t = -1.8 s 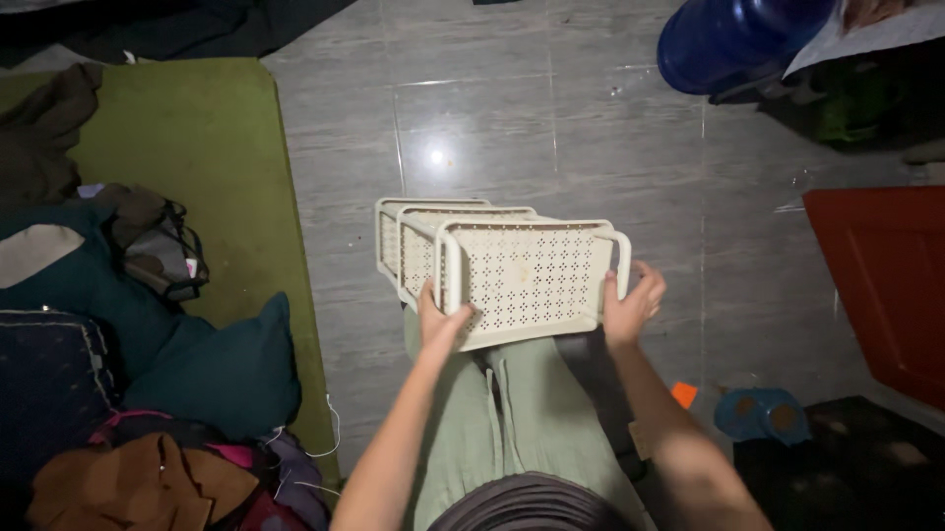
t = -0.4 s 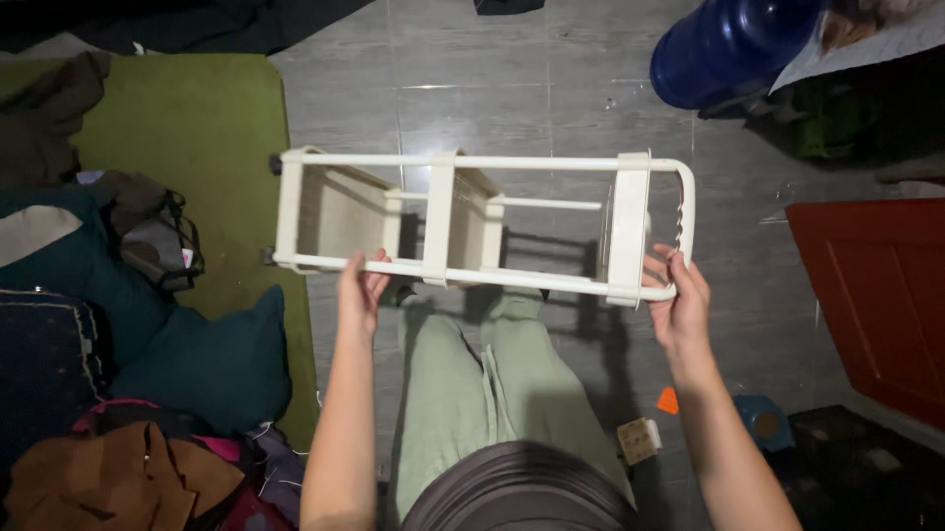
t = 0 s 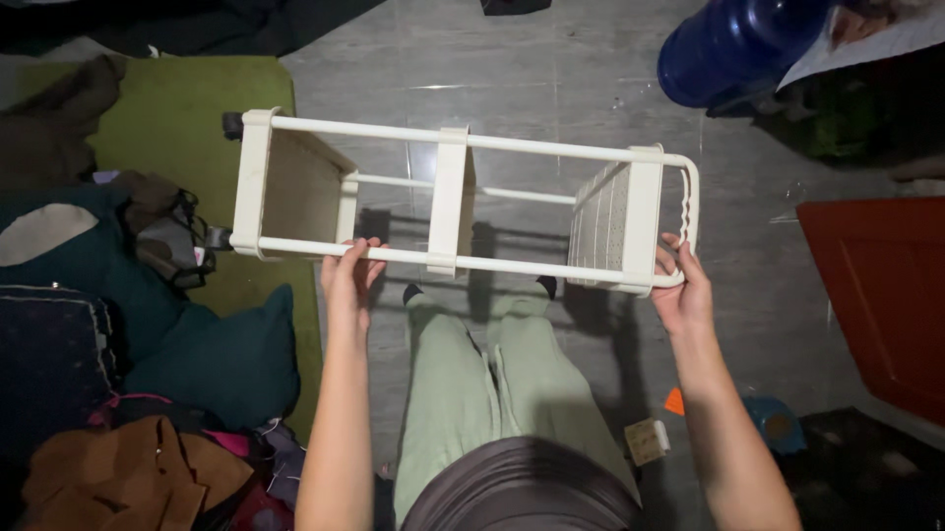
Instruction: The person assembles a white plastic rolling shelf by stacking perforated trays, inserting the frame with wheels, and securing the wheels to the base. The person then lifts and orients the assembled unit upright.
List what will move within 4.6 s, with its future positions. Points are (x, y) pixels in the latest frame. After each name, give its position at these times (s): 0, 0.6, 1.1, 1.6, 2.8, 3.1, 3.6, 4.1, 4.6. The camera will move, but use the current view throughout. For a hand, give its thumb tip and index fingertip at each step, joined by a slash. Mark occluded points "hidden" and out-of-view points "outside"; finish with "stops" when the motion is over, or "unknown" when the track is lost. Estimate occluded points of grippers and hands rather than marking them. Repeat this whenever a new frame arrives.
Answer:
white three-tier rolling shelf: (458, 202) (449, 223) (449, 233) (442, 242) (478, 231) (467, 235) (472, 241) (489, 246) (496, 246)
left hand: (360, 244)/(355, 243) (332, 260)/(340, 280) (334, 267)/(341, 294) (342, 273)/(353, 301) (374, 261)/(385, 280) (372, 260)/(381, 288) (379, 257)/(388, 285) (390, 262)/(396, 291) (395, 267)/(402, 294)
right hand: (689, 247)/(669, 239) (661, 260)/(658, 243) (663, 254)/(655, 240) (551, 223)/(527, 198) (403, 289)/(359, 267) (447, 230)/(434, 172) (449, 195)/(443, 161) (456, 177)/(465, 176) (457, 181)/(461, 177)

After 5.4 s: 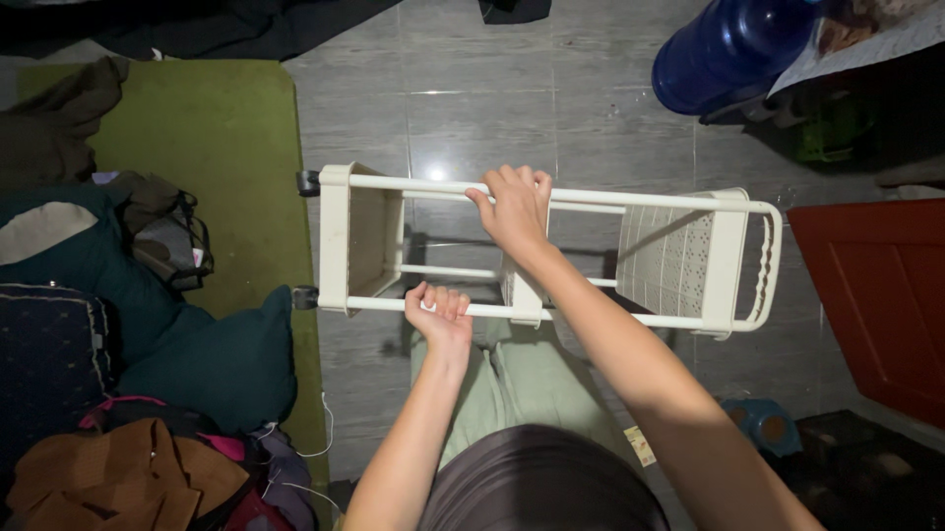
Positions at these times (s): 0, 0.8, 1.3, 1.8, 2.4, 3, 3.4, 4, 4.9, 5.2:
white three-tier rolling shelf: (524, 254) (532, 275) (540, 293) (531, 261) (514, 237) (525, 275) (515, 259) (507, 239) (520, 246) (515, 249)
left hand: (421, 282)/(427, 309) (426, 288)/(429, 313) (436, 291)/(461, 307) (462, 214)/(488, 218) (425, 184)/(462, 192) (435, 176)/(470, 191) (442, 178)/(470, 190) (401, 277)/(394, 257) (439, 269)/(434, 296) (434, 266)/(431, 292)
right hand: (468, 194)/(484, 186) (478, 202)/(500, 212) (520, 224)/(523, 235) (506, 220)/(507, 235) (491, 217)/(492, 196) (501, 217)/(505, 203) (501, 215)/(508, 202) (535, 178)/(539, 165) (552, 129)/(554, 114) (544, 168)/(543, 114)

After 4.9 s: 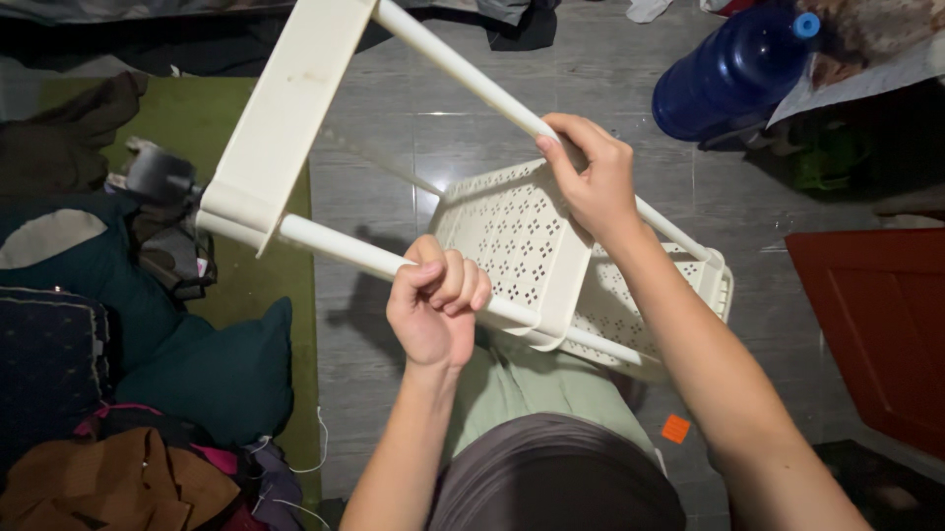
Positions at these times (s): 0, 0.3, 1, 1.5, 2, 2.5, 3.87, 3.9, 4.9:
white three-tier rolling shelf: (509, 243) (505, 247) (510, 249) (507, 255) (513, 259) (531, 271) (569, 299) (569, 301) (570, 276)
left hand: (430, 261)/(425, 288) (426, 260)/(424, 286) (421, 264)/(419, 288) (422, 270)/(421, 293) (435, 277)/(432, 299) (451, 292)/(445, 310) (435, 234)/(410, 171) (435, 234)/(411, 171) (455, 232)/(439, 174)
right hand: (540, 136)/(543, 123) (533, 172)/(531, 121) (554, 190)/(537, 148) (541, 184)/(531, 155) (539, 188)/(532, 171) (535, 174)/(548, 147) (497, 237)/(513, 251) (497, 237)/(511, 252) (464, 221)/(466, 212)

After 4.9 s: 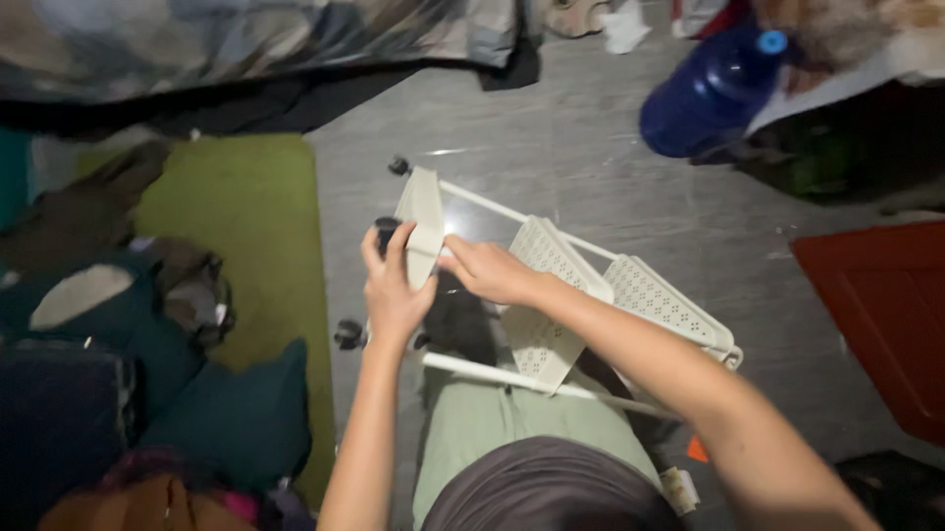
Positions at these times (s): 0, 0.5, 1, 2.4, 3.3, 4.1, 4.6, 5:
white three-tier rolling shelf: (543, 307) (530, 310) (529, 305) (543, 259) (525, 249) (504, 256) (478, 214) (514, 258)
left hand: (432, 274)/(410, 222) (423, 266)/(405, 210) (413, 283)/(389, 229) (395, 296)/(377, 292) (382, 299)/(361, 294) (365, 290)/(335, 281) (344, 280)/(310, 281) (381, 297)/(346, 291)
right hand: (440, 263)/(443, 254) (483, 264)/(487, 250) (483, 279)/(497, 282) (439, 257)/(457, 260) (448, 260)/(464, 255) (444, 277)/(446, 254) (444, 256)/(430, 209) (450, 261)/(463, 248)

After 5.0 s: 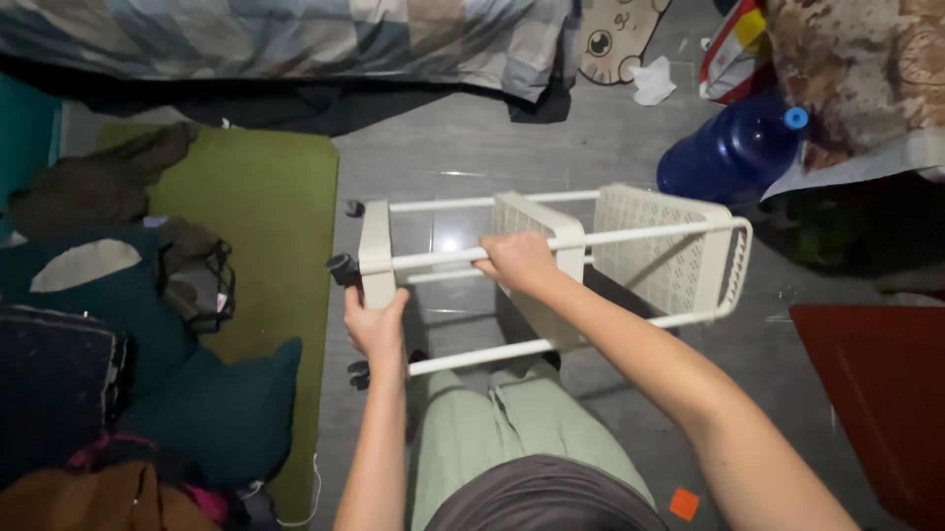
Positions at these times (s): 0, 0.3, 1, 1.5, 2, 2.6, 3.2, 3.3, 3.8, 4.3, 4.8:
white three-tier rolling shelf: (539, 273) (566, 312) (575, 332) (558, 313) (521, 329) (544, 314) (569, 298) (571, 298) (549, 323) (562, 309) (561, 321)
left hand: (404, 289)/(370, 278) (405, 292)/(378, 274) (438, 274)/(414, 250) (425, 284)/(394, 268) (416, 292)/(389, 253) (416, 289)/(395, 259) (419, 271)/(395, 247) (421, 268)/(396, 242) (420, 242)/(410, 217) (436, 308)/(383, 283) (436, 284)/(397, 261)
right hand: (476, 265)/(490, 256) (480, 300)/(506, 303) (572, 232)/(555, 239) (514, 286)/(533, 281) (500, 287)/(527, 323) (523, 274)/(526, 279) (513, 371)/(513, 356) (511, 368)/(514, 354) (514, 330)/(519, 314) (515, 323)/(523, 311) (517, 324)/(528, 318)

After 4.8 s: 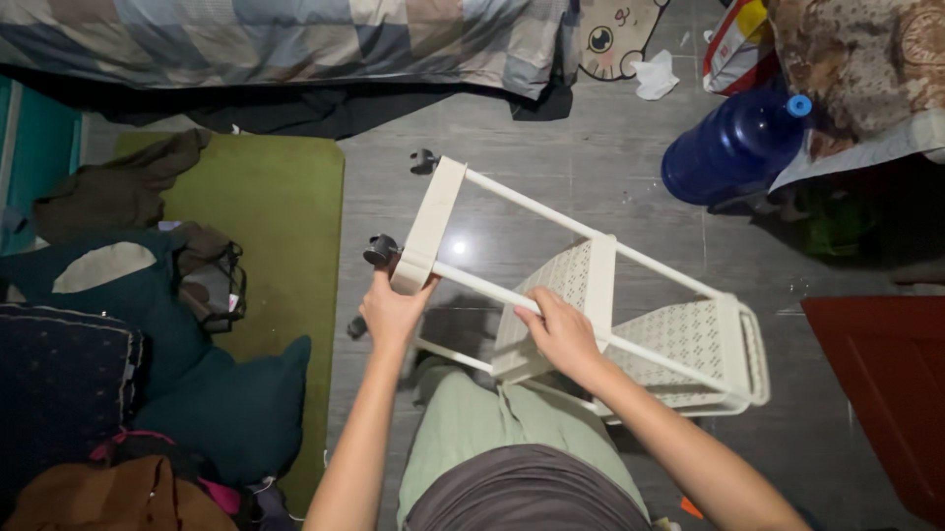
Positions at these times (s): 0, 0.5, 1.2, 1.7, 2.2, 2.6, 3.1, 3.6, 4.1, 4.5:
white three-tier rolling shelf: (561, 307) (579, 320) (590, 324) (602, 341) (558, 283) (554, 260) (554, 287) (552, 264) (568, 290) (578, 323)
left hand: (437, 275)/(398, 254) (440, 306)/(417, 298) (445, 313)/(420, 313) (453, 333)/(436, 321) (429, 284)/(410, 283) (409, 265)/(389, 258) (419, 272)/(398, 266) (423, 265)/(397, 262) (427, 275)/(409, 266) (426, 275)/(408, 247)
right hand: (517, 310)/(529, 306) (512, 317)/(537, 343) (491, 335)/(506, 324) (494, 331)/(518, 357) (513, 286)/(523, 284) (494, 260)/(510, 262) (504, 280)/(515, 296) (516, 293)/(524, 279) (516, 311)/(529, 313) (501, 352)/(523, 355)

